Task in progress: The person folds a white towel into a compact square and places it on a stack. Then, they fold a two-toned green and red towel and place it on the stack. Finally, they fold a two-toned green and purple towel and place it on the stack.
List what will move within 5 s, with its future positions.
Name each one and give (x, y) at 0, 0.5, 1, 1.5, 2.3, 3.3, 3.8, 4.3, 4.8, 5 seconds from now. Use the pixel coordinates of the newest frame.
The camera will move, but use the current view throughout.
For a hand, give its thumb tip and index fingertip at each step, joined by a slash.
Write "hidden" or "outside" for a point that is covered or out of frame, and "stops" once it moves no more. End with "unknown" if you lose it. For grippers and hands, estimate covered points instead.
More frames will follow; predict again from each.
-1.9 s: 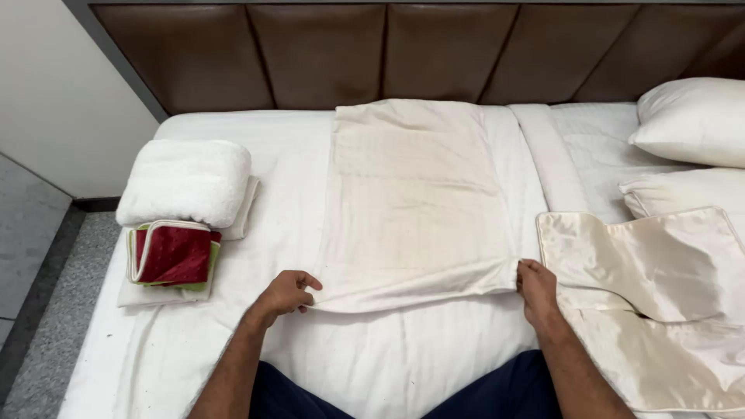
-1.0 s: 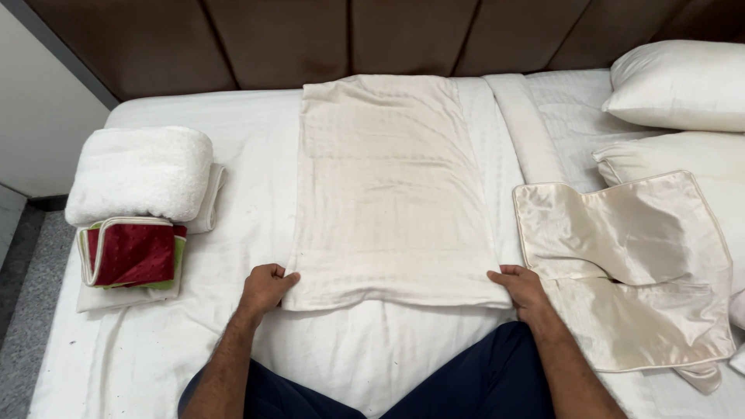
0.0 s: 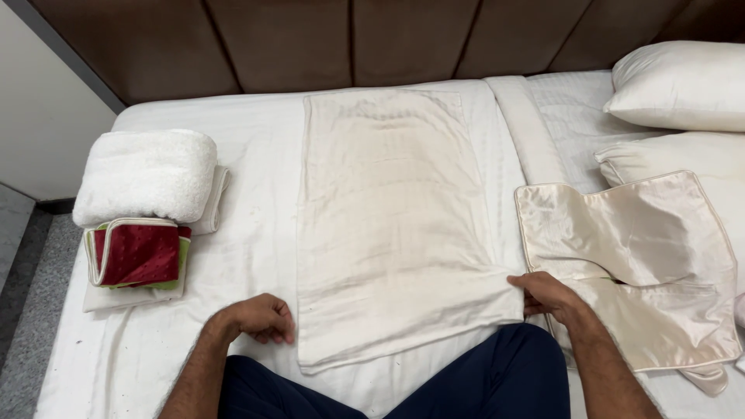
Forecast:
off-white thin towel: (396, 223) (394, 224) (392, 194) (392, 190) (395, 173) (393, 170) (394, 179) (393, 197) stops
left hand: (291, 330)/(286, 330) (308, 317)/(299, 322) (285, 264)/(294, 258) (294, 239)/(290, 246) (301, 181)/(298, 194) (301, 208)/(293, 218) (298, 233)/(288, 247) (302, 269)/(286, 263) (297, 285)/(286, 289) (296, 284)/(287, 290)
right hand: (510, 278)/(511, 294) (507, 280)/(515, 253) (508, 257)/(496, 242) (497, 234)/(499, 245) (487, 175)/(487, 185) (485, 206)/(491, 208) (504, 231)/(501, 240) (498, 267)/(499, 264) (498, 275)/(498, 276) (500, 268)/(502, 278)

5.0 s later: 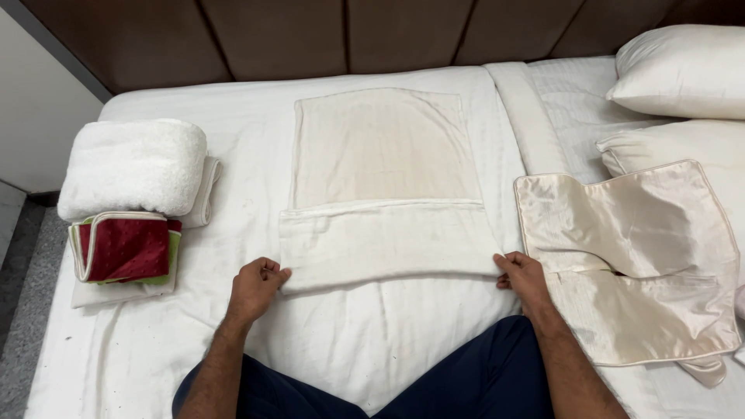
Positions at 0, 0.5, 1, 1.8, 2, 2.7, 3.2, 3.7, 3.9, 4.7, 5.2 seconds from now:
off-white thin towel: (384, 190) (385, 191) (381, 191) (391, 190) (389, 191) (384, 183) (387, 187) (387, 188) (385, 190) (381, 207) (384, 190)
left hand: (290, 274)/(281, 280) (290, 277)/(282, 282) (289, 271)/(282, 277) (294, 233)/(283, 242) (290, 224)/(284, 232) (332, 237)/(321, 213) (329, 248)/(317, 214) (287, 249)/(279, 240) (295, 258)/(275, 249) (287, 283)/(282, 283) (290, 234)/(288, 223)
right hand: (496, 257)/(498, 267) (501, 264)/(501, 270) (487, 266)/(495, 274) (484, 225)/(490, 235) (491, 214)/(492, 218) (454, 232)/(463, 208) (463, 235)/(473, 209) (497, 243)/(496, 232) (488, 256)/(504, 248) (508, 274)/(505, 274) (502, 211)/(503, 213)

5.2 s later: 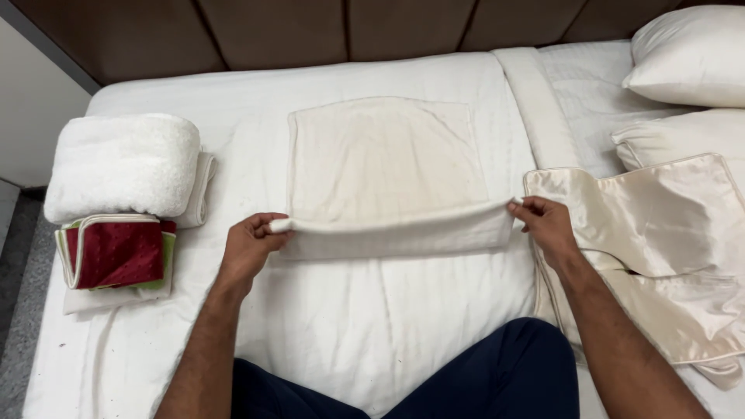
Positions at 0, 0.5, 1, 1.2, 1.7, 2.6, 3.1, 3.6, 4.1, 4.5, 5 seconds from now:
off-white thin towel: (389, 184) (389, 172) (390, 166) (389, 166) (386, 188) (387, 196) (387, 222) (385, 213) (384, 214) (385, 192) (385, 181)
left hand: (290, 232)/(288, 220) (290, 192)/(286, 202) (292, 197)/(280, 201) (289, 215)/(273, 208) (281, 248)/(269, 228) (294, 264)/(286, 282) (280, 278)/(271, 298) (274, 268)/(260, 261) (273, 277)/(275, 257) (266, 221)/(265, 224) (281, 161)/(273, 168)
right hand: (512, 206)/(513, 208) (493, 173)/(496, 181) (483, 189)/(496, 188) (491, 213)/(503, 205) (503, 241)/(508, 230) (496, 260)/(503, 257) (494, 278)/(503, 280) (502, 270)/(503, 268) (500, 275)/(501, 264) (505, 220)/(505, 214) (496, 166)/(503, 172)

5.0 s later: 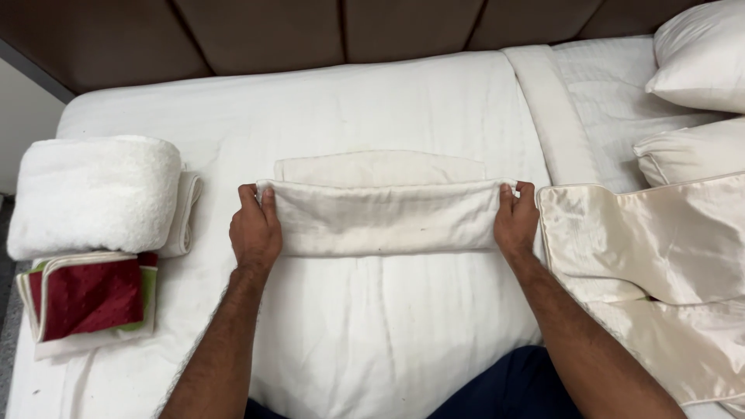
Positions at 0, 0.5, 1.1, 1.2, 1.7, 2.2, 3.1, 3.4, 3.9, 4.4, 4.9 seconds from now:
off-white thin towel: (383, 206) (381, 201) (382, 224) (381, 227) (381, 227) (376, 220) (378, 192) (375, 192) (374, 221) stops
left hand: (267, 190)/(260, 196) (273, 195)/(258, 196) (270, 239)/(257, 229) (266, 246)/(251, 238) (269, 265)/(248, 261) (244, 225)/(248, 228) (280, 183)/(255, 196) (274, 192)/(251, 212) (261, 235)/(253, 230) (336, 218)/(323, 188) (296, 220)/(282, 191)
right hand: (505, 186)/(512, 190) (480, 207)/(499, 197) (491, 249)/(500, 238) (491, 253)/(502, 244) (494, 275)/(495, 257) (504, 206)/(507, 203) (477, 192)/(485, 200) (480, 206)/(489, 211) (489, 244)/(493, 236) (404, 210)/(416, 182) (449, 218)/(471, 194)

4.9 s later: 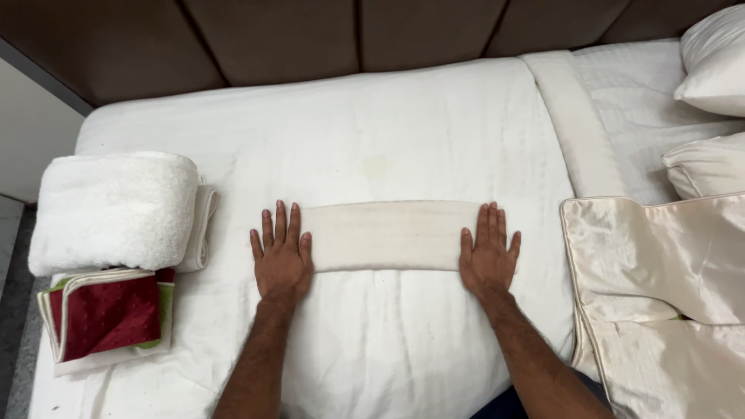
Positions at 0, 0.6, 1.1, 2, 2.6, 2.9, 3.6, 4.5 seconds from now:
off-white thin towel: (387, 235) (389, 237) (387, 237) (384, 238) (386, 238) (417, 240) (430, 235) (443, 236)
left hand: (308, 235)/(294, 206) (282, 244)/(262, 252) (281, 258)/(273, 253) (271, 257)/(275, 247) (278, 240)/(267, 221) (371, 219)/(353, 197) (439, 250)/(428, 217) (443, 242)/(430, 209)
right hand: (465, 232)/(487, 207) (426, 266)/(433, 234) (402, 278)/(395, 239) (324, 271)/(340, 228) (302, 230)/(309, 211) (397, 204)/(358, 210) (457, 232)/(464, 210) (467, 236)/(473, 209)

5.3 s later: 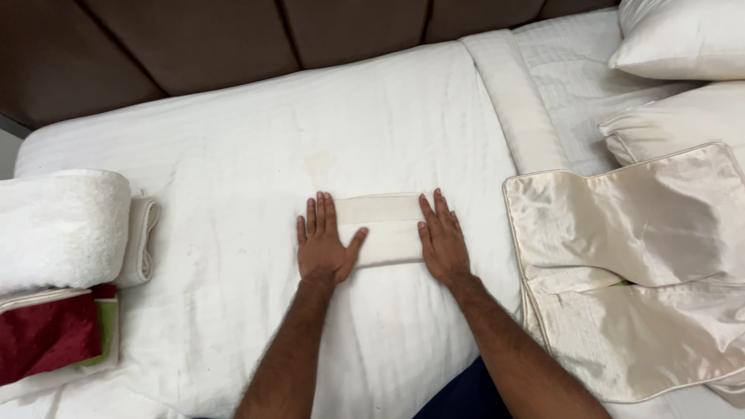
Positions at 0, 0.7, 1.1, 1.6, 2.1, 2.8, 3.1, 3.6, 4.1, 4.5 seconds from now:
off-white thin towel: (382, 229) (384, 245) (379, 263) (378, 271) (381, 268) (366, 270) (354, 267) (339, 271) (334, 266) (344, 269)
left hand: (366, 230)/(327, 195) (346, 239)/(327, 244) (331, 267)/(312, 265) (326, 275)/(309, 271) (345, 268)/(321, 248) (381, 262)/(370, 235) (322, 259)/(330, 243) (333, 258)/(327, 255) (322, 266)/(305, 240) (348, 267)/(340, 236)
right hand: (422, 222)/(424, 195) (415, 243)/(424, 242) (414, 260)/(422, 251) (410, 264)/(439, 258) (414, 266)/(423, 259) (387, 266)/(405, 241) (352, 278)/(372, 236) (349, 310)/(343, 270) (333, 277)/(331, 244) (327, 289)/(338, 247)

